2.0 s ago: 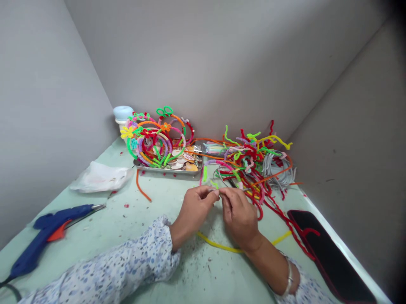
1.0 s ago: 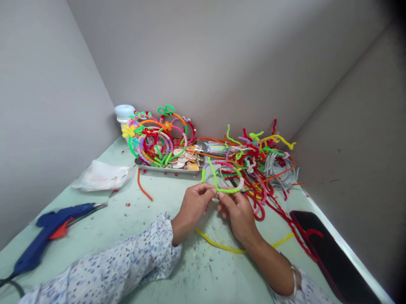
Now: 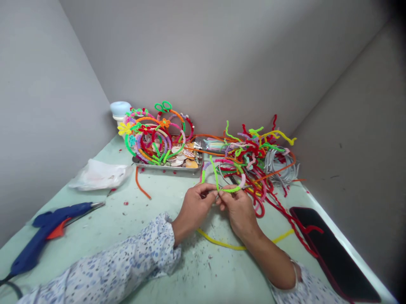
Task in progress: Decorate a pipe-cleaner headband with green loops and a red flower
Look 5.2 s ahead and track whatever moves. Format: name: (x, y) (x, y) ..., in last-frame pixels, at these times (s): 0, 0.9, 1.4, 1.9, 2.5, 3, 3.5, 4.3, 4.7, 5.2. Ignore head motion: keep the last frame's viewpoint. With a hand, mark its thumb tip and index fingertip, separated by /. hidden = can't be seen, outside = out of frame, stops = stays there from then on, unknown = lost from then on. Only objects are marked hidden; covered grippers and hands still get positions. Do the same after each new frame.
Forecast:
lime green pipe cleaner: (215, 173) (212, 181) (216, 180) (210, 190) (206, 209) (207, 212) hidden hidden hidden hidden
right hand: (219, 191)/(221, 191) (220, 190)/(222, 191) (225, 187)/(226, 188) (224, 192)/(226, 190) (221, 194)/(224, 192) (221, 191)/(223, 192) (222, 189)/(222, 194) (223, 190)/(224, 199) (224, 191)/(225, 200) (224, 193)/(226, 197)

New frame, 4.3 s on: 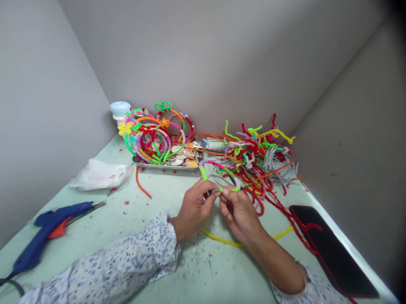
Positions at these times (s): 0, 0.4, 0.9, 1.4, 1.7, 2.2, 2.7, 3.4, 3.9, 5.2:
lime green pipe cleaner: hidden hidden hidden hidden (235, 193) (221, 188) (220, 189) (221, 189) (220, 189) hidden
left hand: (219, 192)/(223, 195) (217, 194)/(224, 196) (214, 194)/(223, 193) (214, 186)/(217, 184) (214, 186)/(216, 184) (217, 188)/(219, 186) (216, 189)/(218, 187) (219, 189)/(219, 188) (218, 190)/(219, 190) (217, 187)/(216, 194)
right hand: (223, 189)/(224, 198) (224, 190)/(225, 199) (224, 192)/(226, 196) (226, 187)/(223, 195) (227, 191)/(228, 185) (226, 193)/(221, 185) (225, 193)/(220, 186) (226, 194)/(221, 187) (225, 195)/(220, 187) (223, 192)/(218, 187)

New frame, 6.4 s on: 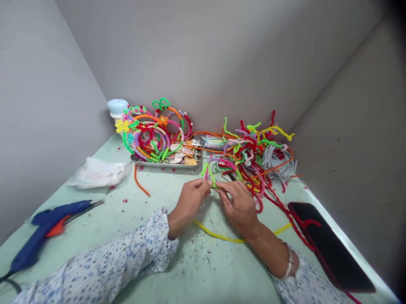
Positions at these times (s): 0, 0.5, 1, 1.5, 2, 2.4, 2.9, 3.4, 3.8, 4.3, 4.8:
lime green pipe cleaner: (212, 176) (212, 176) (212, 176) (213, 176) (210, 177) (210, 181) (198, 187) (193, 187) (195, 186) (201, 184) (202, 184)
left hand: (212, 181)/(209, 194) (212, 182)/(207, 193) (213, 184)/(209, 191) (214, 182)/(212, 189) (216, 183)/(217, 185) (218, 187)/(220, 186) (217, 185)/(215, 190) (212, 185)/(211, 185) (216, 183)/(214, 189) (217, 185)/(217, 190) (217, 186)/(219, 189)

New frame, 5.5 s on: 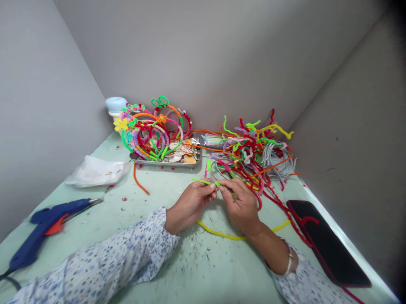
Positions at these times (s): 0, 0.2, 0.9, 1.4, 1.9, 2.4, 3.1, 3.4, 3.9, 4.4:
lime green pipe cleaner: (204, 182) (204, 182) (209, 179) (211, 176) (212, 172) (211, 173) (213, 173) (212, 173) (214, 174) (210, 179)
left hand: (218, 186)/(219, 190) (218, 186)/(219, 189) (215, 182)/(214, 192) (212, 185)/(211, 193) (212, 182)/(212, 191) (212, 181)/(214, 187) (214, 179)/(215, 184) stops

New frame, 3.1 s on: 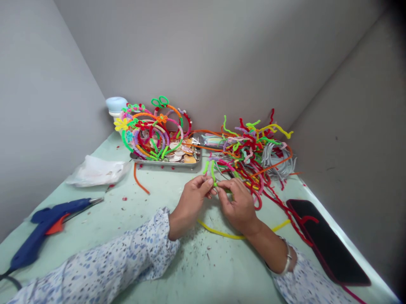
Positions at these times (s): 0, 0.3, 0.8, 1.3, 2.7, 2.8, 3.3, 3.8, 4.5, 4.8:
lime green pipe cleaner: (213, 173) (212, 173) (214, 174) (211, 179) (196, 184) (195, 184) (211, 183) (214, 183) (204, 186) (204, 186)

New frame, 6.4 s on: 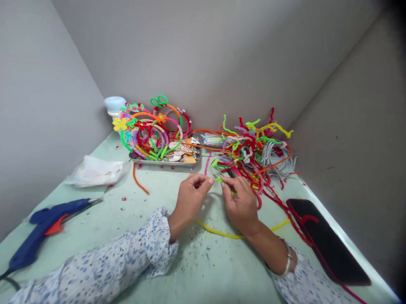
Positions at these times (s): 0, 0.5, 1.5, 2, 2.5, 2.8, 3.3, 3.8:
left hand: (212, 179)/(211, 184) (213, 182)/(215, 185) (213, 180)/(209, 194) (211, 181)/(208, 193) (211, 182)/(208, 192) (211, 181)/(211, 189) (212, 178)/(214, 183) (212, 178)/(215, 182)
right hand: (225, 186)/(221, 180) (221, 188)/(218, 184) (219, 190)/(213, 186) (219, 191)/(213, 187) (219, 190)/(214, 187) (219, 191)/(215, 188) (220, 189)/(217, 188) (221, 188)/(217, 186)

